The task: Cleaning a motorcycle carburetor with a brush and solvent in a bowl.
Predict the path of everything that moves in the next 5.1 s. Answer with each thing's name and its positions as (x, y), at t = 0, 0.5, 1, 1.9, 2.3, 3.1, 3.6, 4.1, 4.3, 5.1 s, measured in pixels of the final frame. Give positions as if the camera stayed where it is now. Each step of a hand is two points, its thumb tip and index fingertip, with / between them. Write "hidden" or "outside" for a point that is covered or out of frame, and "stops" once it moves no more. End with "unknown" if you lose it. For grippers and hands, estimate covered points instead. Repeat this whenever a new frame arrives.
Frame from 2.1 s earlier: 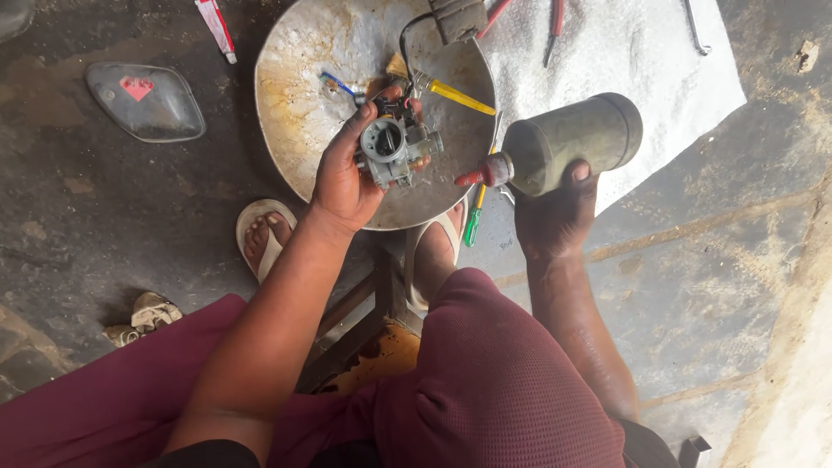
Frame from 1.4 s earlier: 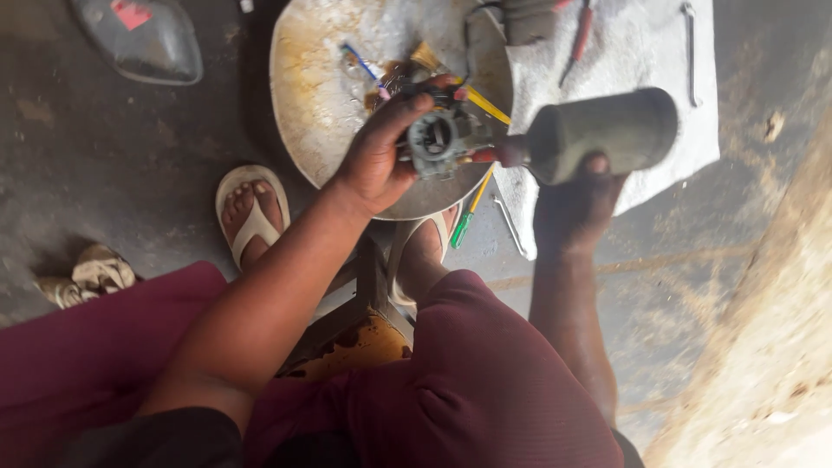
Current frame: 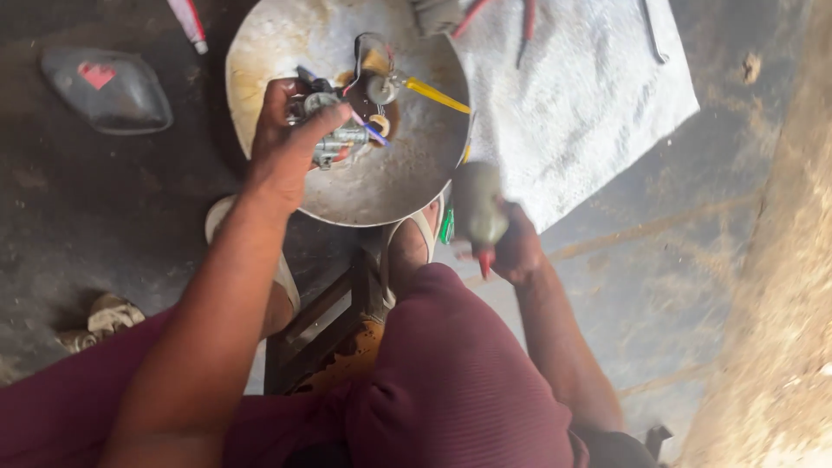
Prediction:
grey metal carburetor body: (330, 133) (377, 150) (361, 134) (552, 182) (563, 156) (579, 60) (593, 49) stops
olive squeeze bottle with red nozzle: (480, 211) (484, 267) (480, 277) (480, 277) (480, 277) (480, 277) (480, 277) (480, 277) (480, 277) hidden
blue and pink toothbrush: (358, 120) (358, 120) (358, 120) (358, 120) (358, 120) (358, 120) (367, 118) (400, 131) (396, 133) (376, 146)
small round metal float bowl: (381, 90) (381, 90) (381, 90) (381, 90) (381, 90) (381, 90) (381, 90) (381, 90) (378, 93) (326, 121)
left hand: (340, 112)/(319, 90) (345, 136)/(351, 116) (325, 104)/(337, 105) (512, 128)/(513, 154) (504, 117)/(485, 126) (350, 131)/(343, 127) (361, 149)/(353, 131) (378, 132)/(352, 99) (389, 115)/(370, 72) (308, 103)/(322, 96)
right hand: (514, 194)/(477, 193) (487, 276)/(506, 256) (490, 236)/(502, 225) (506, 211)/(543, 164) (536, 176)/(553, 156) (566, 84)/(585, 57) (392, 153)/(393, 134) (431, 162)/(416, 135) (422, 158)/(417, 139) (407, 160)/(399, 144)

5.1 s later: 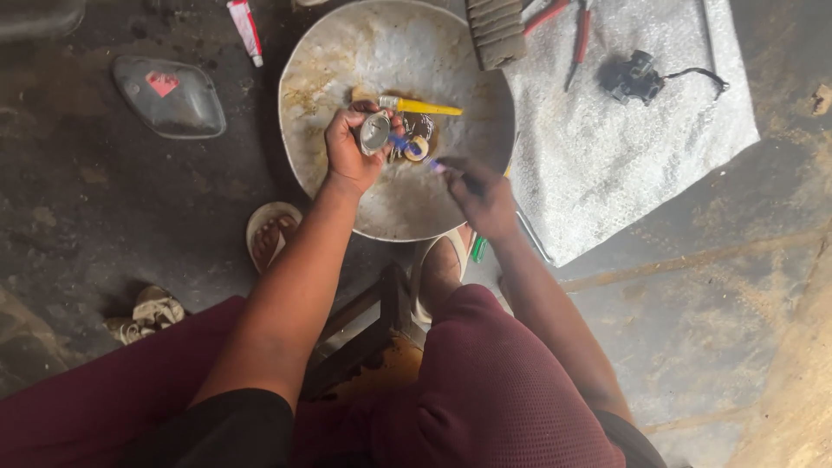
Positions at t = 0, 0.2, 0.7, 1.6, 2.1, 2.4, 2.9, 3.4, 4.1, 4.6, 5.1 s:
blue and pink toothbrush: (422, 159) (407, 161) (433, 155) (431, 155) (432, 141) (438, 144) (449, 125) (429, 137) (436, 159) (448, 171) hidden
small round metal float bowl: (376, 133) (392, 129) (397, 124) (381, 117) (397, 108) (413, 97) (419, 70) (400, 75) (391, 86) (388, 103) (364, 111)
left hand: (359, 115)/(373, 109) (374, 110)/(387, 104) (390, 107)/(399, 100) (361, 87)/(378, 91) (382, 77)/(397, 80) (401, 52)/(415, 60) (407, 34)/(425, 37) (403, 28)/(417, 36) (393, 64)/(400, 51) (383, 66)/(396, 77) (355, 74)/(366, 80)
right hand: (451, 173)/(444, 157) (429, 180)/(422, 165) (442, 174)/(436, 161) (440, 166)/(441, 153) (439, 161)/(443, 148) (454, 150)/(458, 139) (466, 130)/(469, 113) (459, 123)/(462, 109) (447, 146)/(452, 143) (440, 161)/(447, 150) (454, 156)/(457, 151)

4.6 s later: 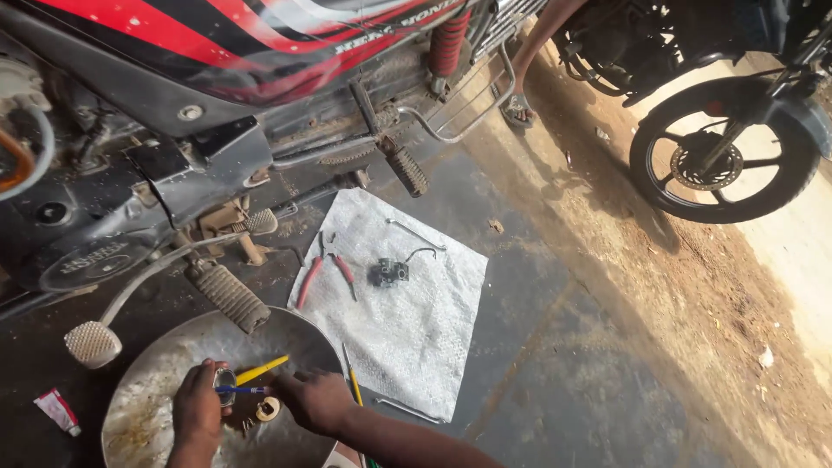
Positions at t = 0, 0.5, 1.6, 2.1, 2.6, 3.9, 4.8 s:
blue and pink toothbrush: (250, 390) hidden (245, 393) (262, 370) (251, 400) hidden hidden
small round metal float bowl: (224, 386) (204, 404) (212, 382) (226, 378) (211, 414) hidden hidden
left hand: (210, 363)/(226, 366) (187, 381)/(200, 381) (185, 358)/(204, 363) (194, 357)/(212, 360) (174, 400)/(210, 399) unknown
right hand: (272, 399)/(277, 388) (305, 396)/(308, 392) (276, 393)/(273, 383) (286, 383)/(285, 377) (278, 415)/(278, 409) unknown

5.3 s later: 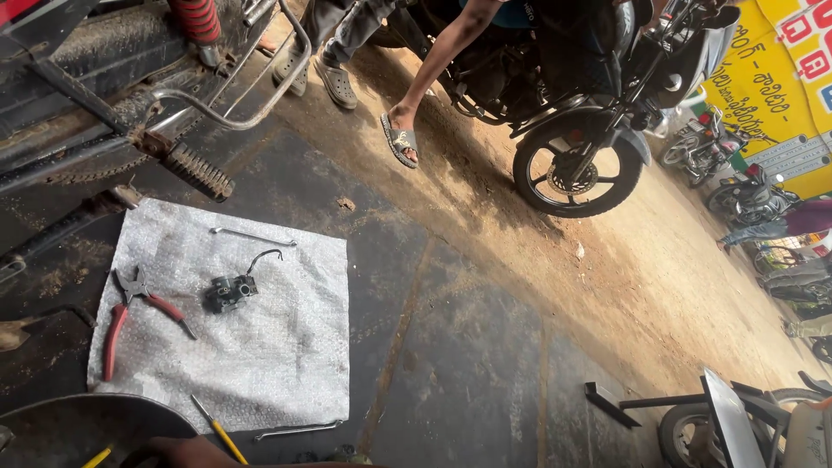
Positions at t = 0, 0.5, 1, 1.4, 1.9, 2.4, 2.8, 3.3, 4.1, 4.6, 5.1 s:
blue and pink toothbrush: hidden outside (123, 438) outside (75, 464) (143, 432) (108, 426) (108, 435) (133, 404) (135, 441) (111, 418)
small round metal float bowl: hidden outside (43, 465) (54, 467) (61, 467) (47, 457) (96, 448) (79, 442) (74, 440) outside (87, 433)

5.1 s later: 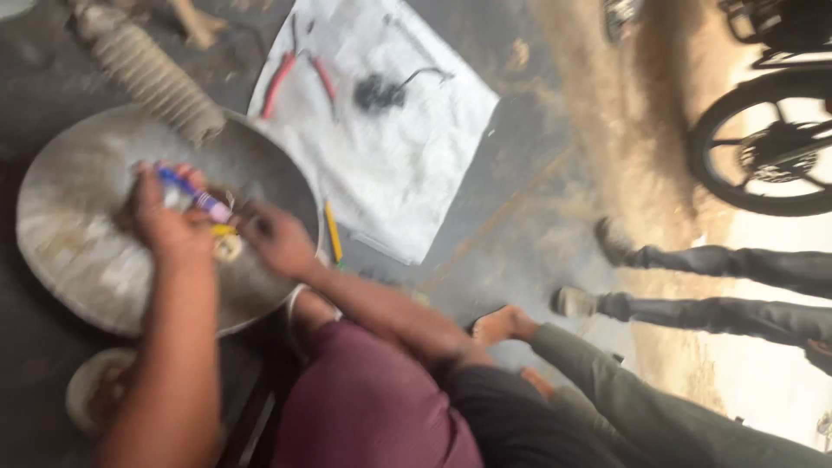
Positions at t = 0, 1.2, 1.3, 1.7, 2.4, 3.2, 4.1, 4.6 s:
olive squeeze bottle with red nozzle: (377, 298) (377, 298) (377, 298) (377, 298) (377, 298) (318, 175) outside outside
blue and pink toothbrush: (202, 199) (202, 203) (198, 194) (209, 219) (239, 229) stops
small round metal float bowl: (175, 192) (156, 188) (169, 195) (144, 196) (88, 206) (171, 212) (146, 201) (130, 198)
left hand: (141, 167)/(160, 169) (101, 176)/(121, 175) (129, 180)/(147, 174) (99, 181)/(118, 171) (96, 222)/(82, 179) (201, 230)/(164, 183) (158, 230)/(120, 179) (75, 209)/(99, 161)
right hand: (242, 240)/(245, 232) (238, 218)/(241, 216) (232, 210)/(236, 212) (249, 233)/(245, 234) (352, 250)/(379, 249) (365, 188)/(367, 143) (202, 204)/(300, 64) (134, 222)/(283, 62)

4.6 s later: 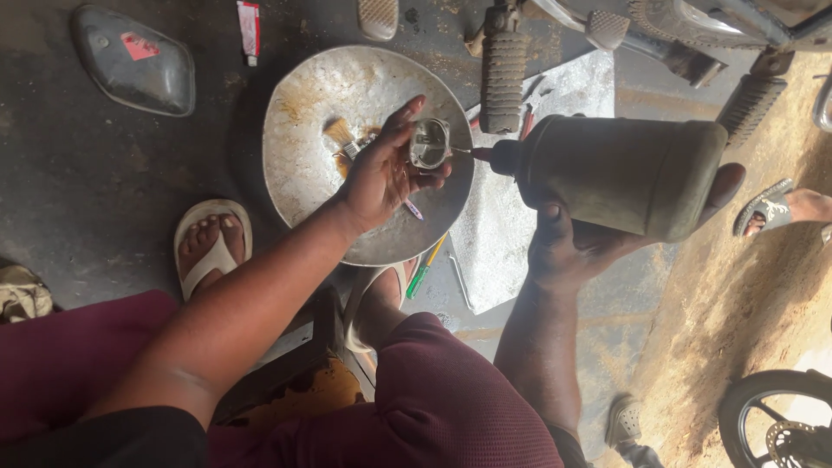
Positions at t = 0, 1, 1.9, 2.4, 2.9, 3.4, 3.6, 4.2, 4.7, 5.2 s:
olive squeeze bottle with red nozzle: (614, 175) (587, 189) (542, 188) (549, 181) (567, 200) (505, 186) (477, 224) (478, 292) (477, 299) hidden
blue and pink toothbrush: (411, 207) (411, 207) (411, 207) (411, 207) (411, 207) (411, 207) (411, 207) (411, 207) (411, 207) (392, 170)
small round metal float bowl: (429, 143) (442, 162) (432, 171) (450, 176) (442, 185) (408, 159) (418, 153) (513, 199) (521, 188) (517, 182)
left hand: (404, 126)/(425, 101) (454, 186)/(459, 144) (435, 190)/(433, 148) (453, 205)/(448, 153) (436, 217)/(438, 161) (411, 189)/(409, 139) (412, 186)/(408, 121) (517, 216)/(523, 186) (516, 210)/(528, 193) (382, 207)/(364, 187)
right hand: (543, 204)/(731, 195) (576, 208)/(591, 190) (547, 201)/(528, 177) (551, 199)/(554, 178) (539, 218)/(614, 207) (539, 194)/(509, 176) (502, 223)/(474, 216) (463, 310)/(480, 284) (468, 302)/(485, 277) (391, 204)/(395, 184)

